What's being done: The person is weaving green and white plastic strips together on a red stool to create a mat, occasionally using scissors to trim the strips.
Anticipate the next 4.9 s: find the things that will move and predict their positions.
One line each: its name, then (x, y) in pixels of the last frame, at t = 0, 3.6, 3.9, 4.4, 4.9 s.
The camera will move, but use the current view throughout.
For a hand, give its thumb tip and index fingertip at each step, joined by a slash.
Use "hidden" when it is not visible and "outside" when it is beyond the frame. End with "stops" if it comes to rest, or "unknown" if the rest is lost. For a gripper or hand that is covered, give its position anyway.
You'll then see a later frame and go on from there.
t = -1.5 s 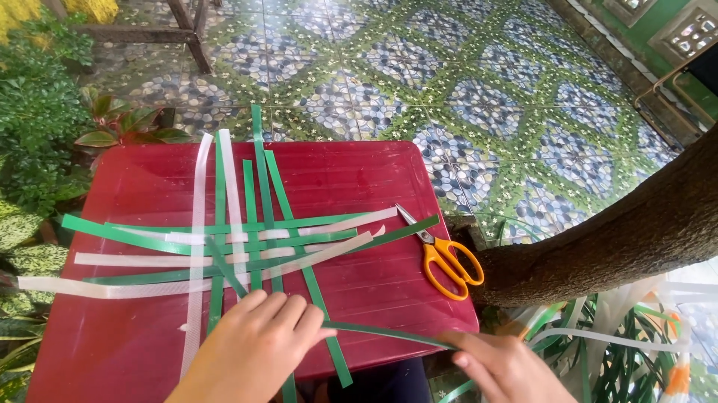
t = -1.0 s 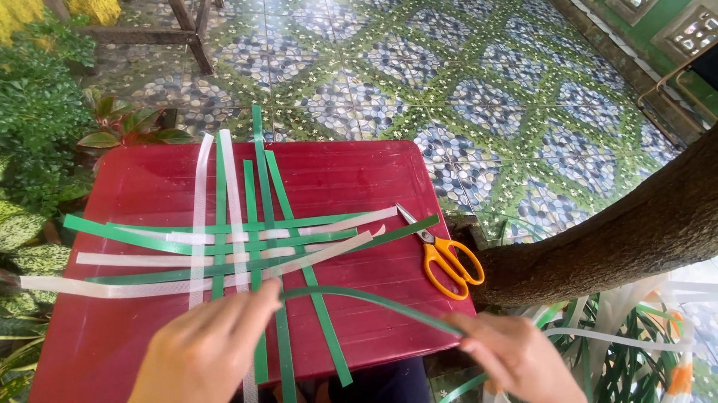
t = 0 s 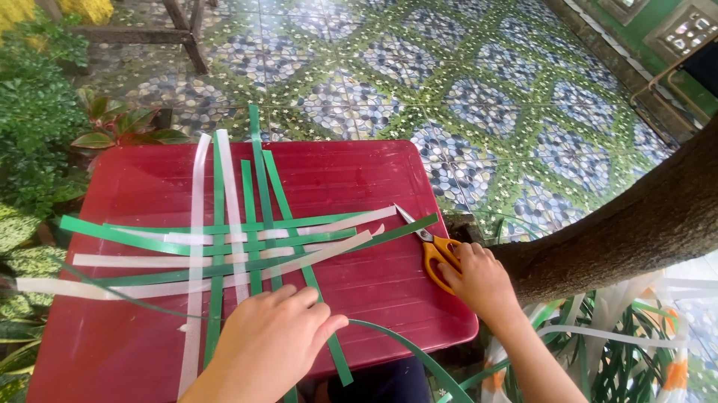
orange-handled scissors: (434, 250) (436, 358) (442, 361) (424, 371) (441, 370)
green plastic strip: (213, 320) (221, 314) (229, 322) (263, 309) (263, 342)
left hand: (343, 323)/(311, 331) (324, 315)/(307, 326) (318, 318)/(315, 328) (398, 315)/(382, 326) (418, 334)/(395, 340)
right hand: (439, 267)/(457, 258) (474, 398)/(450, 372) (438, 386)/(426, 352) outside/(405, 380) (431, 401)/outside

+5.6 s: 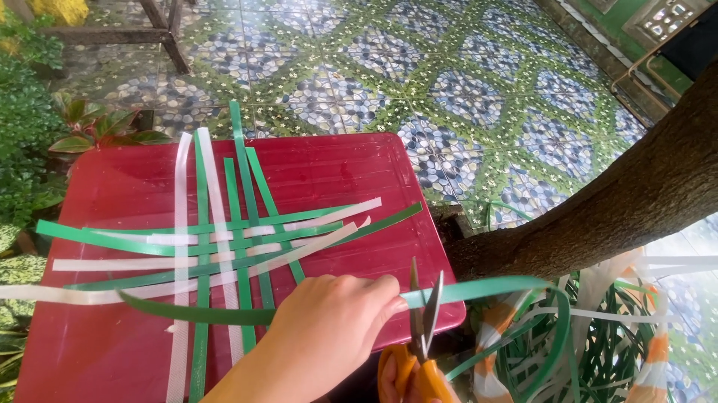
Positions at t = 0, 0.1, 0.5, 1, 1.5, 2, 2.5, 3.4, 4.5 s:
green plastic strip: (256, 317) (240, 317) (248, 318) (243, 314) (265, 313) (270, 316) (272, 314) (259, 324) (267, 324)
left hand: (399, 302)/(378, 318) (400, 297)/(371, 315) (410, 326)/(387, 326) (399, 321)/(377, 329) (398, 311)/(380, 323) (409, 320)/(397, 331) (414, 311)/(389, 328) stops
right hand: (422, 367)/(406, 350) (411, 354)/(403, 355) (413, 357)/(409, 354) (415, 383)/(388, 376) (388, 383)/(392, 393) (396, 379)/(393, 372) (389, 365)/(403, 399) (396, 359)/(395, 387) (390, 356)/(398, 387)

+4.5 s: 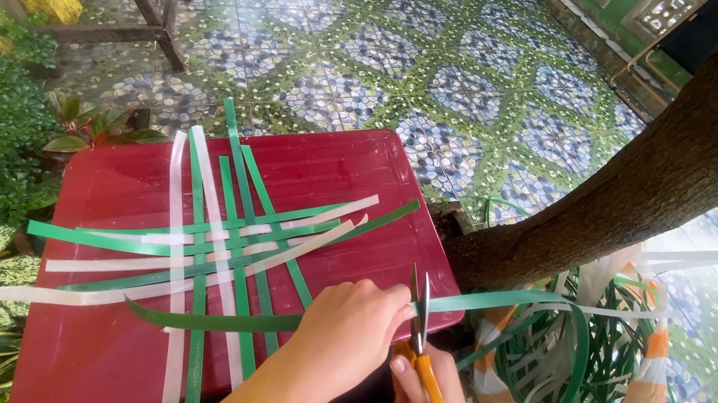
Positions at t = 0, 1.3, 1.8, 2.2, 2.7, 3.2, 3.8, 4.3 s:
orange-handled scissors: (417, 350) (460, 280) (414, 247) (411, 236) stops
green plastic strip: (263, 324) (266, 161) (315, 259) (347, 227) (362, 213) (322, 223) (294, 242) (292, 238)
left hand: (410, 312)/(392, 324) (369, 329)/(384, 321) (361, 339)/(371, 324) (373, 345)/(383, 320) (355, 349)/(381, 330) (282, 302)/(280, 254) (279, 313)/(282, 259) (277, 314)/(283, 260)
right hand: (387, 354)/(396, 385) (457, 293)/(459, 295) (411, 261)/(433, 277) (426, 253)/(423, 239) (372, 271)/(360, 282) (339, 268)/(333, 251) (314, 285)/(312, 281) (316, 289)/(311, 278)

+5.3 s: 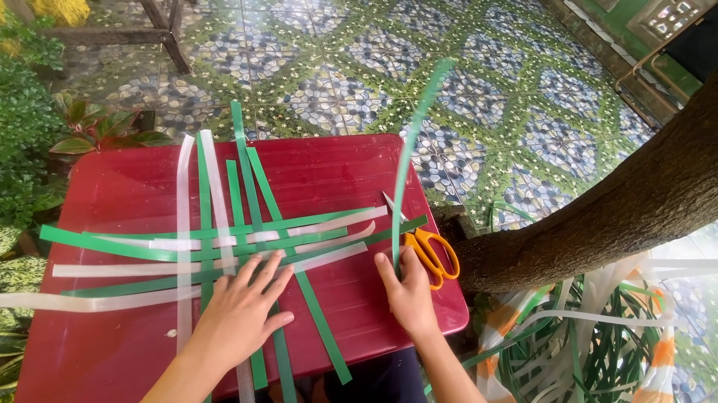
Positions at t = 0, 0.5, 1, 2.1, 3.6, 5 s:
green plastic strip: (404, 168) (397, 190) (398, 186) (356, 226) (449, 193) (281, 242)
woven mat of green and white strips: (226, 254) (226, 261) (224, 266) (224, 277) stops
left hand: (291, 316)/(290, 267) (292, 324)/(298, 279) (292, 323)/(300, 278) (264, 313)/(293, 274) (260, 315)/(302, 291) (265, 303)/(262, 265)
right hand: (379, 257)/(385, 269) (369, 240)/(385, 261) (369, 239)/(369, 260) (360, 349)/(380, 333) (418, 265)/(417, 266) (326, 338)/(325, 298)

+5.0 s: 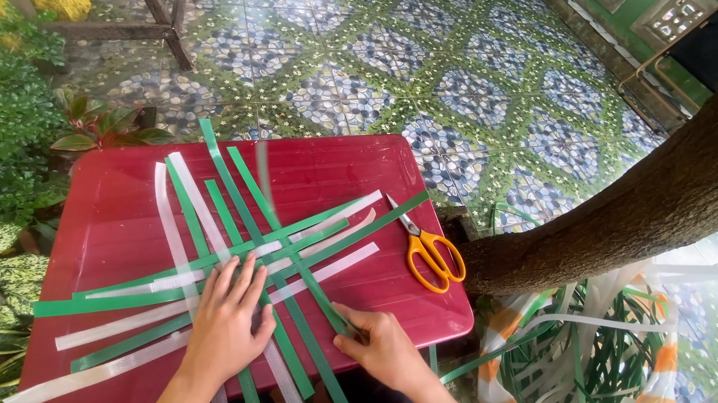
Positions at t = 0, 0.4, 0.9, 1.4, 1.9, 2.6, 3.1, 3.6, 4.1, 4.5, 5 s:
green plastic strip: (285, 244) (286, 260) (306, 252) (277, 190) (304, 217) (305, 221) (226, 227) (207, 243) (216, 243) (215, 238) (224, 233)
woven mat of green and white strips: (230, 275) (229, 276) (231, 278) (235, 276) (238, 277) (239, 276) (243, 276) (245, 274) stops
left hand: (269, 306)/(265, 267) (268, 307)/(265, 268) (271, 307)/(247, 246) (255, 334)/(222, 239) (256, 329)/(230, 239) (255, 328)/(236, 241) (257, 322)/(236, 240) (255, 317)/(234, 252) (246, 315)/(243, 255) (237, 346)/(216, 242) (205, 334)/(200, 247)
right hand: (331, 342)/(329, 302) (324, 359)/(319, 316) (338, 335)/(343, 329) (313, 257)/(294, 253) (317, 270)/(300, 269) (317, 272)/(296, 267) (320, 302)/(294, 239) (316, 296)/(283, 217) (318, 292)/(289, 214) stops

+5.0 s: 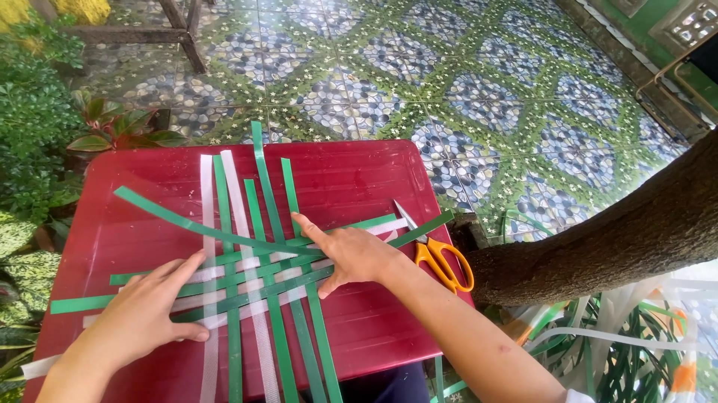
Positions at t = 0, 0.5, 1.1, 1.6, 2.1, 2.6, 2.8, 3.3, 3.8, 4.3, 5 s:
green plastic strip: (230, 237) (232, 226) (232, 236) (439, 92) (369, 190) (252, 233) (221, 234) (190, 248) (187, 252) (147, 283) (155, 276)
woven mat of green and white strips: (251, 276) (251, 276) (251, 275) (255, 273) (230, 257) stops
left hand: (209, 338)/(206, 250) (218, 334)/(205, 250) (219, 336)/(214, 251) (269, 347)/(282, 296) (228, 324)/(230, 275) (228, 345)/(229, 291) outside/(230, 304) outside/(229, 303) (207, 356)/(216, 290) (197, 335)/(204, 286) (209, 334)/(202, 292)
right hand: (321, 300)/(292, 217) (319, 302)/(292, 213) (320, 303)/(292, 217) (422, 169)/(407, 163) (371, 245)/(366, 248) (279, 316)/(286, 304) (265, 335)/(271, 303) (273, 323)/(273, 287) (283, 311)/(284, 298) (275, 305)/(273, 291) (280, 299)/(279, 286)

